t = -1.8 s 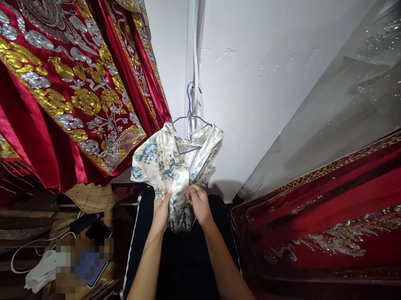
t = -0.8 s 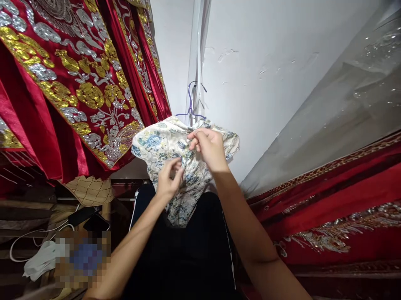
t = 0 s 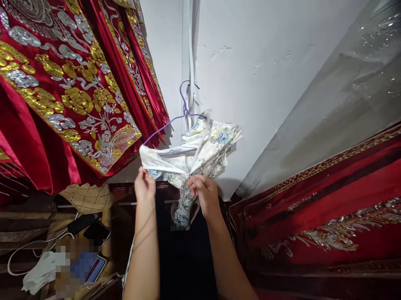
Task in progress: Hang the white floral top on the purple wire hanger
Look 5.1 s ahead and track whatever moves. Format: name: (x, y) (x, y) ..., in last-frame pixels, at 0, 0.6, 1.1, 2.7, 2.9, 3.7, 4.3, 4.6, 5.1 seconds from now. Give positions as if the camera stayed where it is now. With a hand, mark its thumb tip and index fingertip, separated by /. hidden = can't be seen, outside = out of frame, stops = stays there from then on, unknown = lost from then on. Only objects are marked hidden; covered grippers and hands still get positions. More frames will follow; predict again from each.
white floral top: (191, 165) (201, 188) (189, 187) (190, 173) (192, 171) (193, 165) (198, 160) (156, 219) (185, 163)
purple wire hanger: (184, 121) (184, 121) (184, 121) (185, 120) (185, 119) (186, 116) (170, 117) (161, 150) (216, 112)
left hand: (143, 163)/(145, 169) (188, 172)/(191, 175) (174, 199)/(174, 200) (152, 132)/(156, 134) (146, 126)/(146, 119) (156, 132)/(159, 133) (171, 121)/(171, 115) (169, 139)/(158, 148) unknown
right hand: (194, 179)/(190, 186) (203, 181)/(194, 186) (203, 150)/(197, 146) (233, 140)/(234, 139) (233, 150)/(241, 157) unknown

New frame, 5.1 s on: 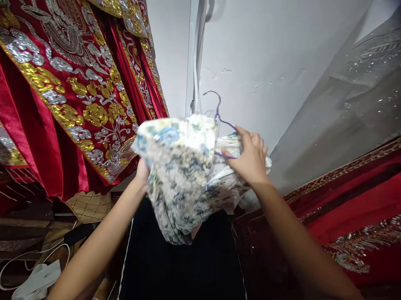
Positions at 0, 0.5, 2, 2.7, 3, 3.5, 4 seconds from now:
white floral top: (188, 173) (187, 182) (190, 178) (191, 177) (189, 175) (194, 181) (192, 174)
purple wire hanger: (218, 127) (197, 131) stops
right hand: (224, 150)/(233, 127) (210, 169)/(208, 147) (197, 198)/(197, 207) (203, 168)/(202, 172) (199, 142)/(197, 146) (199, 152)/(202, 158) (198, 193)/(202, 204)

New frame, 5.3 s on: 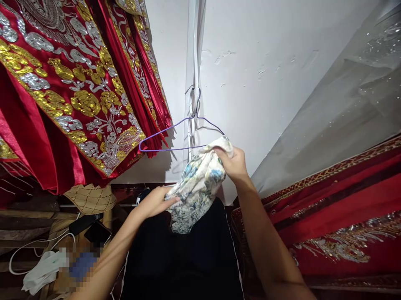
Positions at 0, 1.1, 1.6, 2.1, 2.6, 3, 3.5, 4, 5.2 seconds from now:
white floral top: (197, 185) (181, 182) (183, 185) (207, 166) (218, 190) (175, 234) (155, 223) (167, 199) (186, 173)
purple wire hanger: (191, 125) (191, 125) (201, 126) (196, 115) (207, 121) (179, 166) (160, 181) (153, 161) (187, 121)
left hand: (180, 197)/(177, 200) (147, 159)/(139, 163) (168, 130)/(174, 126) (163, 125)/(159, 126) (176, 132)/(177, 116) (185, 171)/(181, 186) (145, 191)/(152, 202) (145, 168)/(145, 175) (180, 164)/(178, 163)
right hand: (212, 151)/(212, 154) (217, 154)/(227, 163) (218, 167)/(220, 144) (250, 131)/(239, 140) (229, 153)/(223, 159) (183, 202)/(179, 199) (201, 177)/(184, 158) (208, 170)/(196, 151) (216, 156)/(221, 137)

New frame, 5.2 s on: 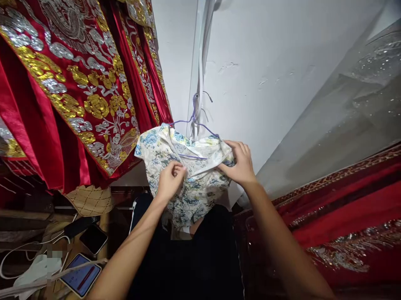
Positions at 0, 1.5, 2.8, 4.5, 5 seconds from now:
white floral top: (188, 177) (187, 172) (192, 183) (200, 217) (199, 189)
left hand: (182, 168)/(180, 167) (189, 201)/(191, 194) (196, 149)/(199, 140) (196, 197)/(198, 199) (180, 196)/(176, 204)
right hand: (218, 161)/(223, 143) (193, 196)/(190, 211) (203, 145)/(200, 160) (200, 210)/(192, 198) (211, 158)/(210, 149)

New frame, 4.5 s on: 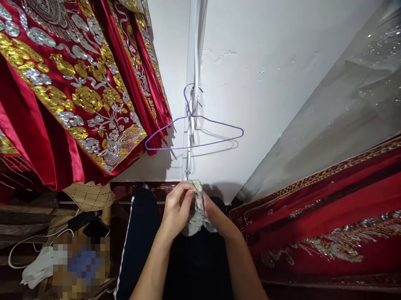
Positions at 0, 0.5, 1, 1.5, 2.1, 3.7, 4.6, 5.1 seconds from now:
white floral top: (197, 210) (195, 183) (198, 188) (182, 190) (181, 180) (196, 171) (191, 164) (161, 227)
purple wire hanger: (191, 125) (191, 125) (191, 125) (191, 125) (195, 125) (192, 121) (161, 115) (172, 165)
left hand: (192, 191)/(195, 193) (177, 190)/(173, 198) (190, 183)/(185, 190) (147, 183)/(143, 183) (162, 137)/(168, 127) (150, 156)/(148, 147) (158, 121)/(155, 115) (197, 154)/(190, 164)
right hand: (197, 204)/(189, 193) (208, 151)/(206, 143) (207, 151)/(207, 148) (203, 153)/(197, 148) (206, 165)/(202, 153) unknown

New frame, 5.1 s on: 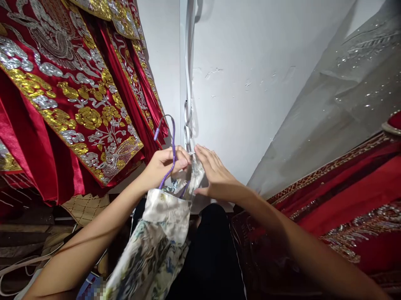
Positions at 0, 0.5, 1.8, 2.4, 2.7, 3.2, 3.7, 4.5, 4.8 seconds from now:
white floral top: (160, 238) (171, 181) (180, 181) (185, 172) (184, 172) (185, 180) (180, 171) (185, 183) (186, 198)
purple wire hanger: (169, 175) (198, 137) (186, 139) stops
left hand: (191, 164)/(185, 174) (151, 152)/(161, 154) (172, 201)/(167, 193) (184, 212)/(186, 214) (186, 208)/(188, 210) (193, 151)/(192, 149) (124, 145)/(129, 154) unknown
right hand: (193, 190)/(195, 148) (213, 169)/(222, 137) (187, 209)/(187, 220) (189, 202)/(188, 211) (198, 139)/(198, 147) (195, 146)/(190, 156) (191, 187)/(189, 198) (191, 199)/(190, 211) (189, 210)/(191, 221)

